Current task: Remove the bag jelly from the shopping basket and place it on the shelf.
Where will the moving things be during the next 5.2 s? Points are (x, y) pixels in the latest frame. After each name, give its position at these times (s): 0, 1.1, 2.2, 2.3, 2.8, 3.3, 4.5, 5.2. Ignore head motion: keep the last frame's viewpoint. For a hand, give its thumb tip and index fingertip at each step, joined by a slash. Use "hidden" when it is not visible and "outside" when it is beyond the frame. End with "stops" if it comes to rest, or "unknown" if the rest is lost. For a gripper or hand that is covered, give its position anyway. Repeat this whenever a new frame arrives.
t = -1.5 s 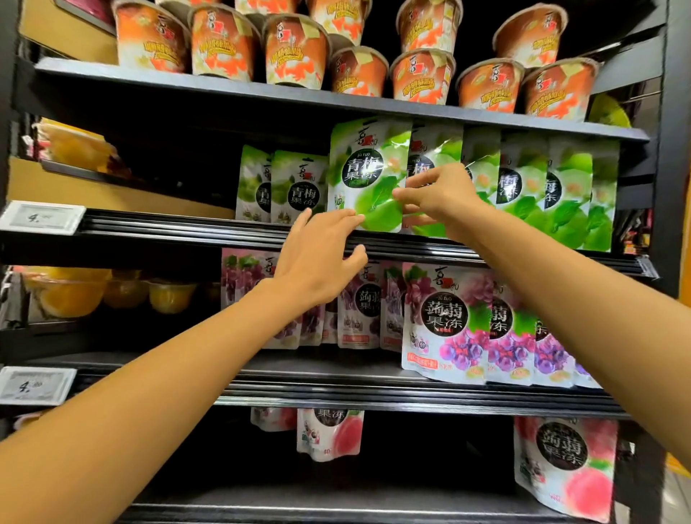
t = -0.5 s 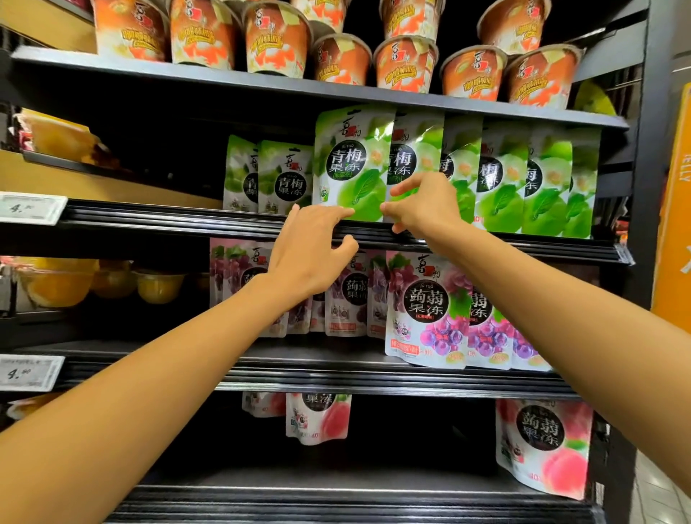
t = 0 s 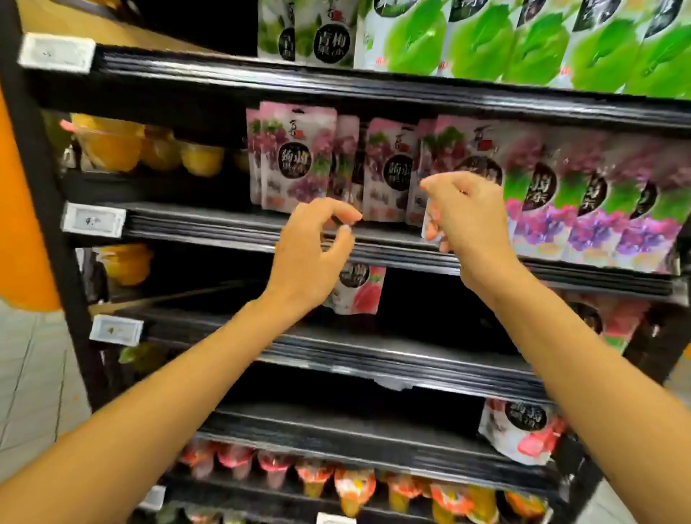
green plum jelly pouch: hidden outside outside outside outside outside (237, 372) (315, 81)
green plum jelly pouch: hidden hidden outside outside outside outside (126, 334) (167, 106)
left hand: (345, 228)/(358, 218) outside outside outside outside outside (88, 372)/(140, 340) (148, 128)/(169, 128)
right hand: (427, 185)/(421, 192) outside outside outside outside outside (256, 395)/(283, 361) (346, 112)/(367, 102)

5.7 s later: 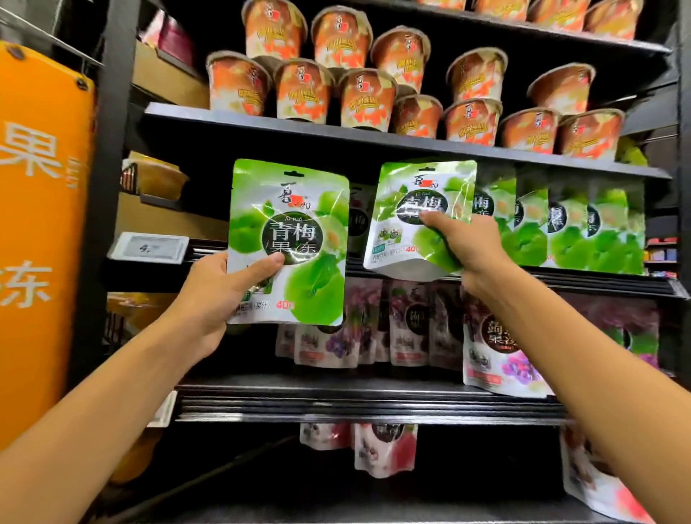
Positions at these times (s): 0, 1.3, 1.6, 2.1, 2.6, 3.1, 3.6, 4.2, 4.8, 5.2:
green plum jelly pouch: (419, 219) (383, 207) (393, 207) (406, 193) stops
green plum jelly pouch: (288, 243) (294, 261) (310, 262) (336, 247) (354, 205) (349, 201) (349, 201) (349, 199) (362, 220) (362, 220)
left hand: (281, 258)/(281, 256) (287, 277)/(288, 272) (304, 277)/(304, 272) (329, 256)/(328, 255) (337, 218)/(322, 182) (350, 255)/(349, 223) (352, 266)/(348, 231) (356, 266)/(355, 237) (356, 372)/(366, 363) outside
right hand: (417, 210)/(437, 219) (408, 238)/(418, 236) (417, 240)/(434, 234) (392, 214)/(392, 232) (361, 204)/(375, 200) (359, 208)/(368, 190) (371, 235)/(381, 236) (375, 235)/(385, 234) (411, 335)/(398, 348) outside

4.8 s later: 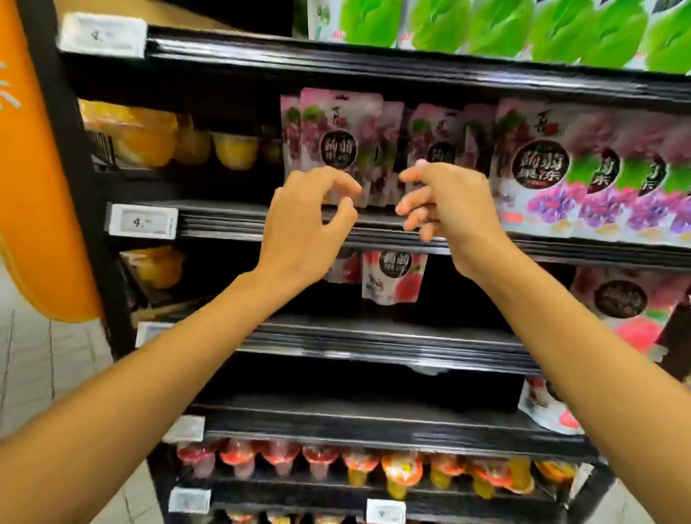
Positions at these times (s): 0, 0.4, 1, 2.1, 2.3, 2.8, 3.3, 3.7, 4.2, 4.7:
green plum jelly pouch: hidden hidden outside outside outside outside outside (320, 430) (316, 355) (332, 294)
pink grape jelly pouch: hidden hidden outside outside outside outside outside (444, 447) (475, 375) (500, 277)
left hand: (348, 199)/(359, 192) (313, 506)/(319, 513) outside outside outside outside outside (341, 454)/(321, 437) (331, 372)/(325, 354) (335, 307)/(332, 288)
right hand: (416, 163)/(400, 179) (385, 485)/(379, 493) outside outside outside outside outside (436, 477)/(450, 458) (472, 402)/(480, 374) (494, 295)/(508, 284)

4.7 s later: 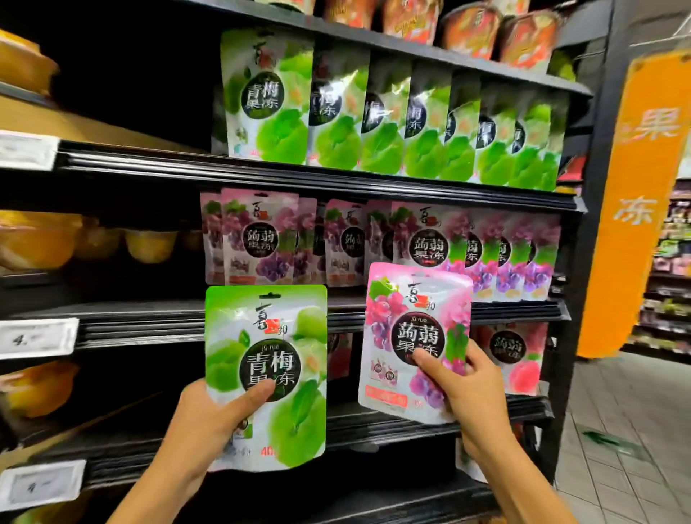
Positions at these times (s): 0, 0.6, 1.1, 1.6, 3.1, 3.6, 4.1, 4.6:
green plum jelly pouch: (266, 376) (302, 353) (312, 355) (300, 366) (287, 294) (245, 100) (208, 89) (202, 81)
pink grape jelly pouch: (416, 341) (398, 260) (384, 252) (376, 251) (382, 267) stops
left hand: (270, 393)/(266, 372) (310, 367)/(301, 352) (323, 369)/(309, 348) (311, 379)/(298, 357) (295, 300)/(285, 287) (223, 112)/(167, 70) (213, 156)/(194, 93) (214, 164)/(196, 107)
right hand: (414, 358)/(424, 345) (397, 264)/(412, 259) (384, 272)/(402, 264) (393, 293)/(403, 283) (344, 295)/(334, 283) (255, 132)/(283, 115) (217, 110)/(251, 102) (218, 103)/(246, 102)

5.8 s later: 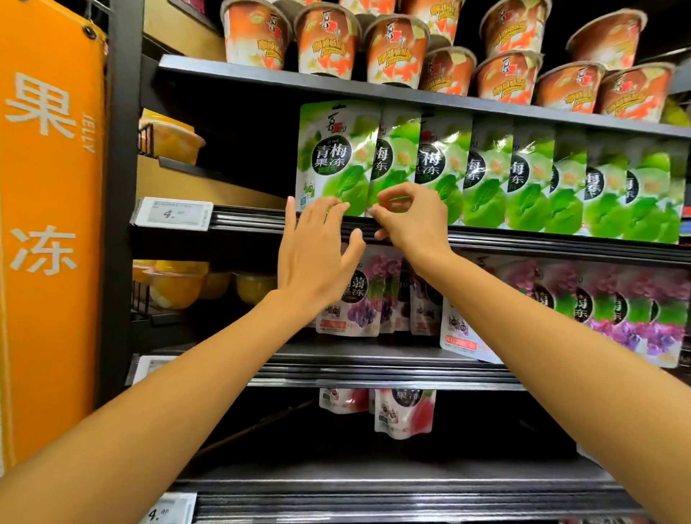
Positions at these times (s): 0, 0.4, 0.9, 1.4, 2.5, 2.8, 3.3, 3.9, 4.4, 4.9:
pink grape jelly pouch: hidden hidden hidden outside outside outside outside outside (594, 443) (497, 334)
pink grape jelly pouch: hidden hidden hidden outside outside outside outside outside (420, 445) (373, 400)
left hand: (356, 227)/(346, 201) (356, 410)/(372, 411) outside outside outside outside outside outside (437, 486)/(405, 454) (383, 437)/(356, 405)
right hand: (374, 208)/(380, 200) (410, 391)/(404, 395) outside outside outside outside outside outside (588, 466)/(592, 425) (494, 335)/(506, 326)

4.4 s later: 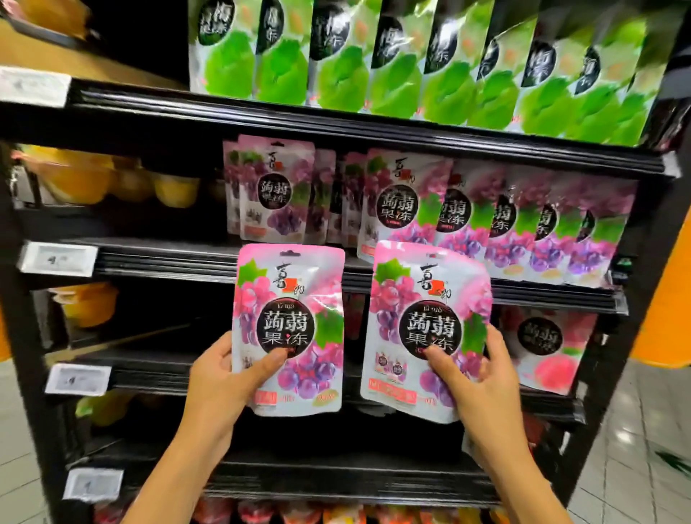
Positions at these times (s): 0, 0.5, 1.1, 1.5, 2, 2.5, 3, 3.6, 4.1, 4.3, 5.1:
pink grape jelly pouch: (428, 330) (373, 228) (348, 202) (352, 202) (344, 200) (357, 197) stops
pink grape jelly pouch: (288, 330) (241, 286) (222, 284) (233, 295) (244, 290) (260, 267) (286, 215) (290, 195) (285, 196) (299, 196) (294, 200)
left hand: (282, 360)/(272, 336) (231, 315)/(227, 291) (212, 314)/(206, 289) (225, 326)/(221, 301) (235, 317)/(231, 295) (253, 291)/(248, 272) (257, 254)/(254, 227) (284, 275)/(284, 241) (282, 278)/(283, 241) (294, 283)/(298, 245) (271, 370)/(283, 355)
right hand: (427, 351)/(451, 320) (374, 230)/(397, 225) (336, 208)/(381, 191) (376, 250)/(383, 244) (370, 246)/(380, 237) (299, 274)/(305, 266) (297, 239)/(303, 234) (311, 236)/(318, 235) (314, 239)/(320, 230) (325, 240)/(333, 235) (319, 342)/(320, 338)

